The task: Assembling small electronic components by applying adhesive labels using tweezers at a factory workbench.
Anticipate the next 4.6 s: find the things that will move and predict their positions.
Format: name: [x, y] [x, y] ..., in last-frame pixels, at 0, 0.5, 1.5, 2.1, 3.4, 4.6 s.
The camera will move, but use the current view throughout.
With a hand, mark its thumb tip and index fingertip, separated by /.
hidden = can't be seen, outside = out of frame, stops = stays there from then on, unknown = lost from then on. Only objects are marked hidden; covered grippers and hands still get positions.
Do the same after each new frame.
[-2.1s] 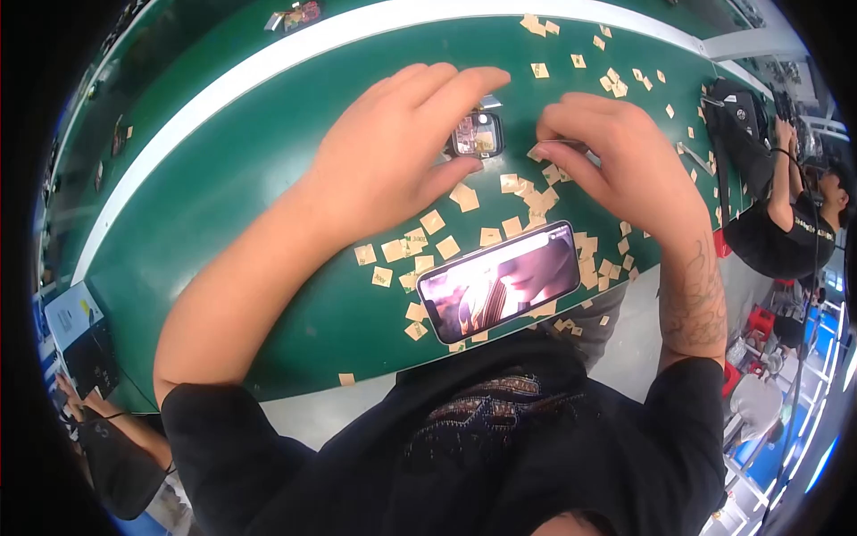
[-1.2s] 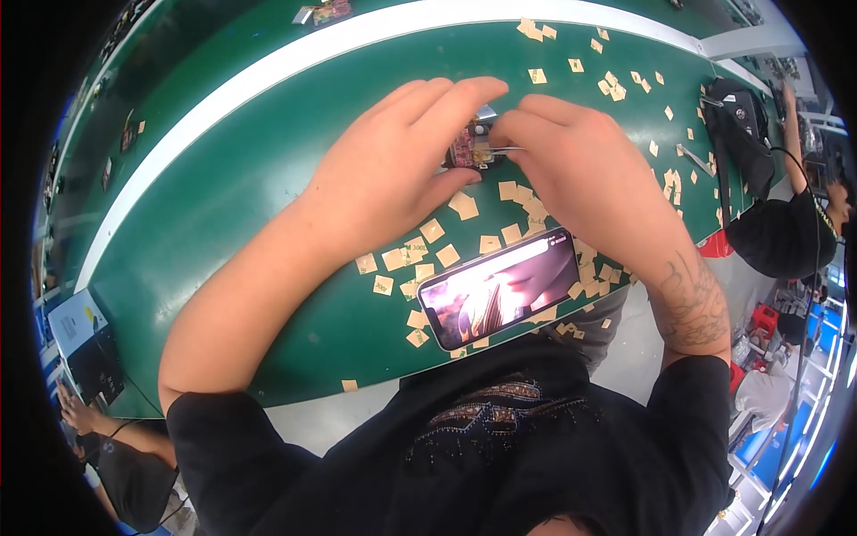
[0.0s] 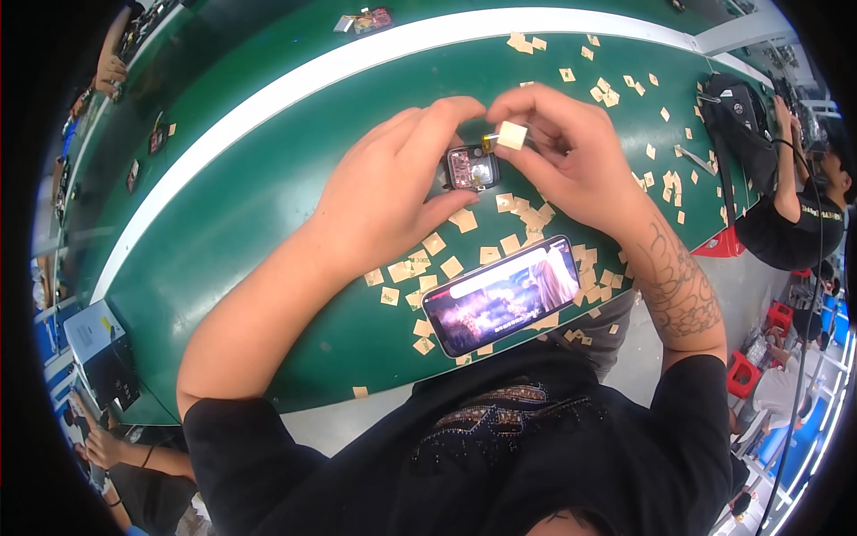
open smartwatch case with battery: [471, 167] [473, 168] [474, 176] [468, 180] [476, 175] outside
open smartwatch case with battery: [372, 20] [372, 20] [372, 20] [372, 20] [372, 20] outside
metal tweezers: [544, 142] [543, 154] [549, 156] [524, 170] [539, 164] [606, 99]
tan adhesive backing square: [512, 135] [512, 155] [519, 148] [496, 162] [510, 158] hidden
left hand: [464, 196]/[476, 111] [463, 198]/[475, 116] [455, 205]/[472, 166] [460, 201]/[470, 170] [469, 204]/[470, 152] [510, 7]/outside
right hand: [507, 151]/[494, 132] [524, 156]/[512, 141] [516, 168]/[510, 150] [497, 178]/[487, 161] [498, 173]/[503, 158] [591, 86]/[588, 82]

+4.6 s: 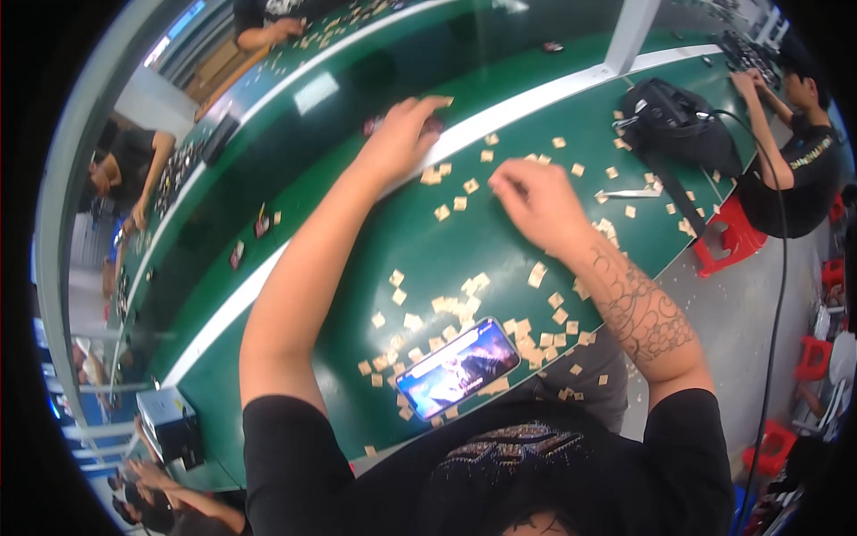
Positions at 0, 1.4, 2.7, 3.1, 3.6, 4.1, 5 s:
open smartwatch case with battery: [430, 126] [399, 277] [407, 282] [407, 283] [398, 286] [394, 293] [392, 292]
metal tweezers: [516, 186] [449, 267] [479, 256] [489, 242] [486, 246] [471, 260] [474, 265]
tan adhesive backing square: hidden [437, 269] [462, 263] [468, 244] [464, 244] [451, 260] [455, 263]
left hand: [431, 136]/[447, 105] [435, 288]/[433, 231] [426, 296]/[431, 276] [427, 297]/[432, 278] [431, 296]/[432, 279] [430, 295]/[428, 274] [433, 294]/[425, 268]
right hand: [499, 182]/[496, 180] [464, 266]/[448, 262] [469, 268]/[459, 255] [468, 257]/[453, 249] [463, 267]/[451, 258] [451, 271]/[441, 256] [455, 274]/[448, 263]

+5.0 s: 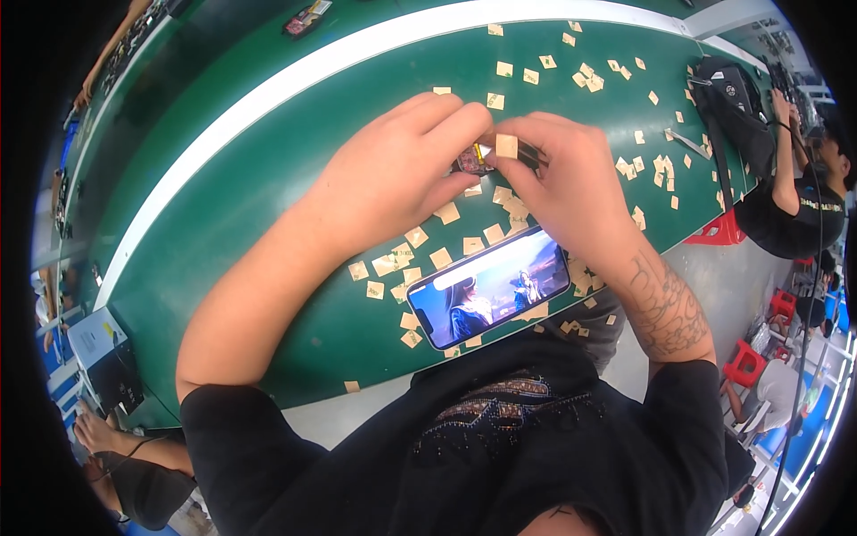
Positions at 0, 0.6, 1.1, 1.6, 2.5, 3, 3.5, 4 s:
open smartwatch case with battery: [474, 158] [484, 170] [525, 120] [293, 11] outside stops
open smartwatch case with battery: [310, 12] [310, 12] [310, 12] [310, 12] [499, 91] [500, 130] [506, 140] [512, 143]
metal tweezers: [532, 155] [550, 169] [560, 112] [576, 78] [546, 101] [542, 133] [559, 115] [551, 136]
tan adhesive backing square: [506, 146] [525, 160] [536, 89] [555, 68] hidden hidden hidden hidden
tan adhesive backing square: hidden hidden hidden hidden [496, 100] [503, 139] [528, 101] [517, 133]
left hand: [465, 179]/[474, 140] [460, 179]/[481, 149] [474, 134]/[489, 95] [294, 18]/[290, 6] [483, 120]/[508, 42] [487, 162]/[517, 83] [488, 170]/[508, 109] [482, 171]/[499, 144]
right hand: [503, 160]/[496, 143] [522, 176]/[509, 138] [503, 127]/[504, 107] [571, 75]/[569, 70] [551, 107]/[533, 93] [535, 137]/[524, 124] [520, 136]/[512, 108] [530, 141]/[517, 122]

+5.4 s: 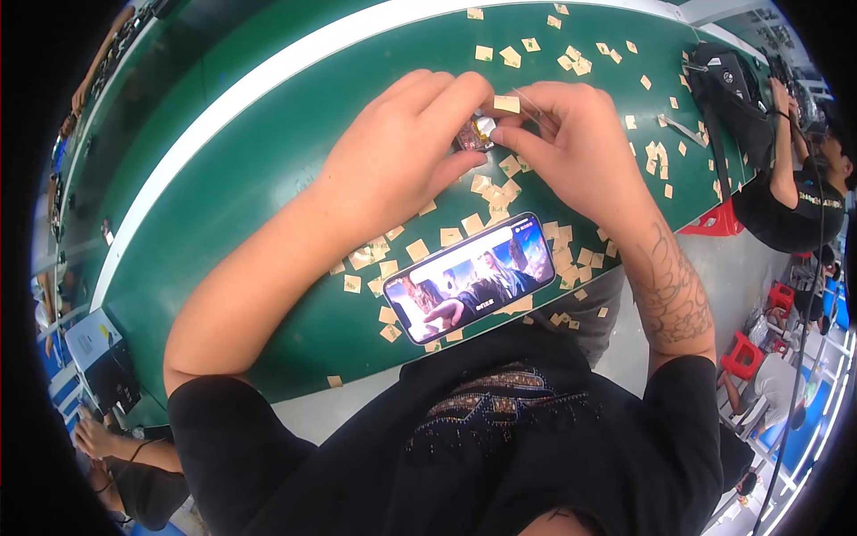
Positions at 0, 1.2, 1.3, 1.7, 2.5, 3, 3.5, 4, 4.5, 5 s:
open smartwatch case with battery: [477, 133] [420, 26] outside outside hidden hidden hidden hidden hidden hidden
open smartwatch case with battery: outside outside outside outside [474, 135] [467, 139] [468, 137] [476, 138] [476, 139] [479, 147]
metal tweezers: [538, 117] [560, 80] [568, 66] [584, 76] [502, 139] [514, 131] [583, 128] [544, 129] [534, 133] [533, 144]
tan adhesive backing square: [506, 103] [536, 64] [541, 51] [558, 61] hidden hidden hidden hidden hidden hidden
left hand: [473, 156]/[486, 101] [408, 27]/[411, 9] outside outside [463, 165]/[497, 82] [462, 167]/[485, 99] [463, 166]/[478, 142] [456, 168]/[470, 145] [451, 165]/[468, 148] [459, 170]/[471, 154]
right hand: [504, 132]/[503, 118] [518, 83]/[525, 65] [549, 67]/[559, 62] [572, 64]/[577, 72] [523, 147]/[508, 136] [515, 138]/[508, 132] [551, 122]/[551, 119] [523, 131]/[512, 113] [513, 149]/[497, 117] [509, 159]/[498, 134]

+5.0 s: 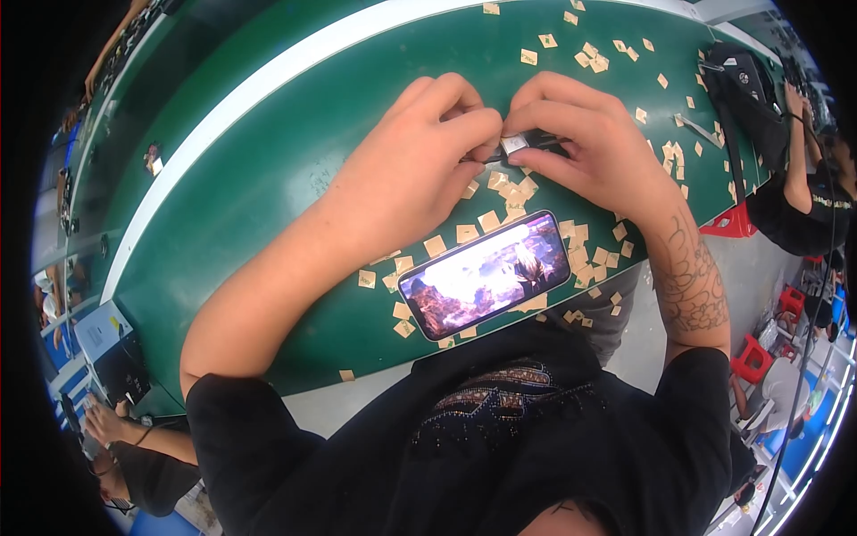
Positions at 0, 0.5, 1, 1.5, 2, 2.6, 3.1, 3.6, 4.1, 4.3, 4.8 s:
open smartwatch case with battery: [493, 146] [489, 146] [487, 151] [480, 150] [476, 146] [512, 103] outside outside outside outside hidden
open smartwatch case with battery: [154, 158] [154, 158] [154, 158] [154, 158] [154, 158] [154, 158] [154, 158] [192, 84] [424, 109] [500, 165] [501, 168]
metal tweezers: [548, 142] [555, 133] [536, 137] [542, 149] [529, 128] [571, 99] [594, 104] [606, 98] [593, 94] [596, 108] [520, 174]
left hand: [473, 167]/[485, 151] [467, 175]/[481, 145] [468, 171]/[481, 143] [474, 175]/[482, 124] [477, 173]/[487, 120] [470, 110]/[473, 83] outside [233, 87]/[229, 48] [381, 96]/[414, 65] [429, 141]/[477, 113] [477, 193]/[518, 128]
right hand: [523, 157]/[513, 132] [526, 144]/[513, 128] [514, 137]/[494, 116] [508, 149]/[501, 130] [507, 128]/[500, 121] [513, 109]/[513, 81] [573, 95]/[563, 86] [591, 92]/[581, 80] [574, 83]/[563, 72] [577, 100]/[564, 85] [545, 185]/[534, 166]

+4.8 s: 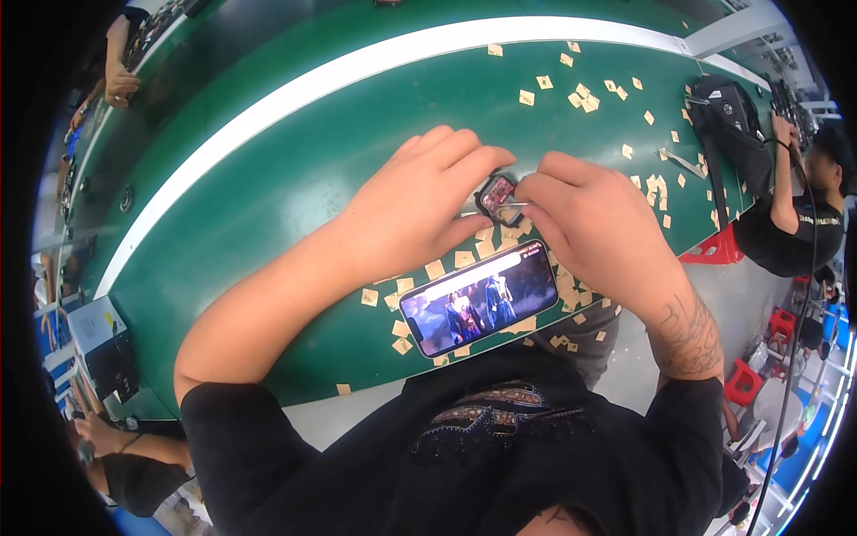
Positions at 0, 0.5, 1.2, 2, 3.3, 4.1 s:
open smartwatch case with battery: [499, 198] [516, 204] [517, 207] [511, 206] [485, 202] [485, 200]
metal tweezers: [516, 205] [535, 211] [540, 206] [543, 205] [543, 166] [558, 175]
left hand: [476, 221]/[515, 162] [483, 229]/[511, 182] [489, 230]/[506, 188] [487, 227]/[495, 188] [468, 228]/[490, 173] [465, 228]/[484, 203]
right hand: [538, 215]/[528, 198] [559, 209]/[555, 198] [560, 206]/[554, 198] [549, 213]/[544, 199] [507, 180]/[501, 161] [525, 197]/[516, 184]

